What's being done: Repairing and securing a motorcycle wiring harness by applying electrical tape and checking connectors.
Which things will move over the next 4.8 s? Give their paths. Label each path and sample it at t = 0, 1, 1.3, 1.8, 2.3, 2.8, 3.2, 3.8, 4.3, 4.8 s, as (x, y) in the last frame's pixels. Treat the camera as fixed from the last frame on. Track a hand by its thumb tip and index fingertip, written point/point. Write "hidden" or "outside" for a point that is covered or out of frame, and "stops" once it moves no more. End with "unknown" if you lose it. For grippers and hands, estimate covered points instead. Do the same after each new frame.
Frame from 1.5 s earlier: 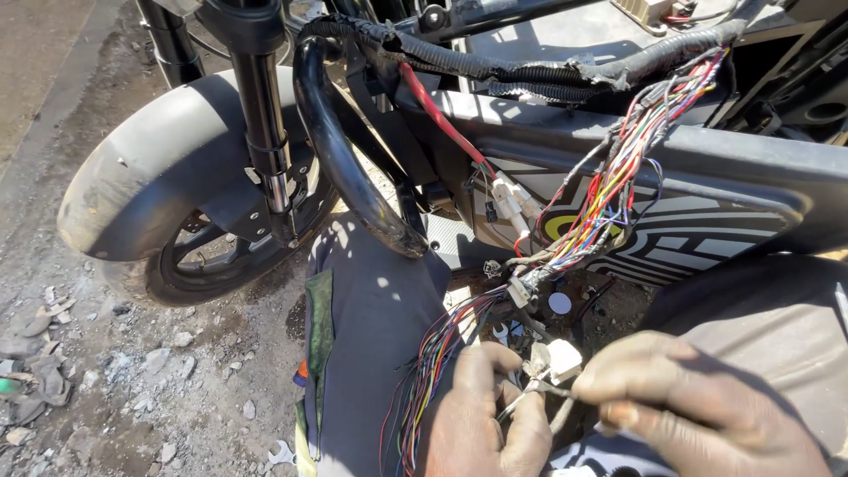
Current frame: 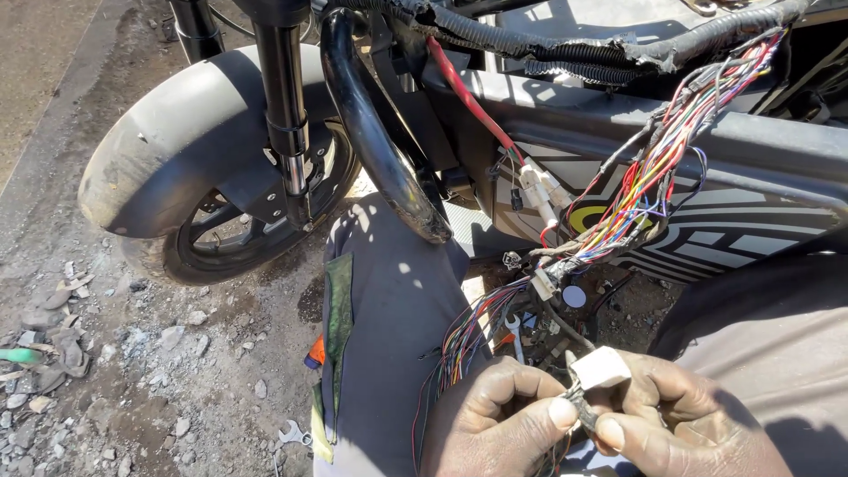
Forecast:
multicolored wiring harness with white connectors: (583, 384) (586, 357) (607, 377) (625, 392) (603, 372) (591, 385) (600, 389) (600, 379) (602, 376) (574, 351)
left hand: (572, 408)/(562, 409) (555, 379)/(564, 366) (577, 393)/(582, 382) (598, 392)/(597, 392) (567, 394)/(576, 383) (566, 396)/(573, 391) (563, 399)/(571, 401) (574, 422)/(562, 377) (572, 403)/(569, 407) (554, 381)/(553, 386)
right hand: (607, 422)/(638, 438) (652, 361)/(647, 369) (663, 354)/(663, 381) (679, 368)/(658, 343) (696, 368)/(671, 351) (627, 384)/(591, 363) (669, 399)/(611, 369) (629, 382)/(591, 348) (626, 373)/(594, 326) (588, 392)/(568, 403)

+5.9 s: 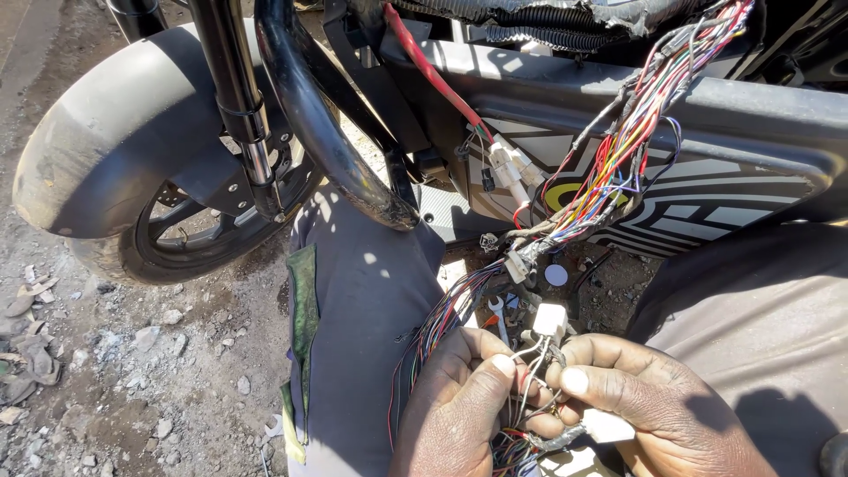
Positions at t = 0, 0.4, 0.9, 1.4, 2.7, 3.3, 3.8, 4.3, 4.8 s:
multicolored wiring harness with white connectors: (546, 342) (551, 347) (548, 353) (542, 347) (545, 334) (492, 328) (543, 329) (534, 321) (522, 344)
left hand: (513, 361)/(510, 370) (516, 363)/(510, 352) (528, 375)/(517, 365) (526, 366)/(510, 356) (520, 383)/(515, 382) (473, 370)/(508, 366) (514, 372)/(518, 358) (508, 354)/(512, 352) (507, 346)/(527, 335)
right hand: (569, 381)/(557, 381) (572, 381)/(564, 382) (579, 383)/(540, 380) (572, 384)/(543, 378) (575, 352)/(550, 356) (535, 363)/(512, 335) (559, 325)/(533, 289) (564, 323)/(546, 291) (549, 356)/(530, 300)

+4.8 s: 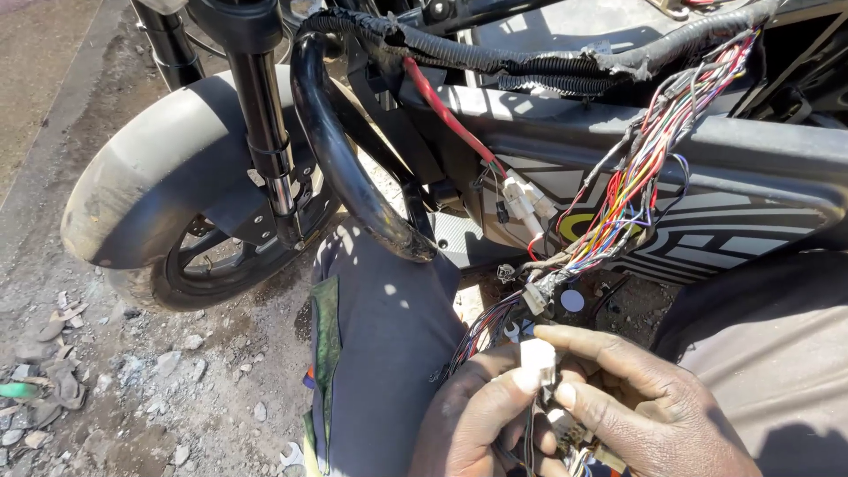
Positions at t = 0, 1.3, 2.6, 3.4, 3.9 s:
multicolored wiring harness with white connectors: (541, 379) (528, 387) (537, 376) (552, 336) (553, 312)
left hand: (526, 382)/(546, 370) (477, 347)/(508, 402) (495, 353)/(531, 386) (513, 407)/(502, 315) (542, 351)/(548, 323)
right hand: (568, 392)/(547, 333) (601, 387)/(581, 381) (573, 394)/(553, 395) (596, 353)/(565, 344) (590, 297)/(560, 290)

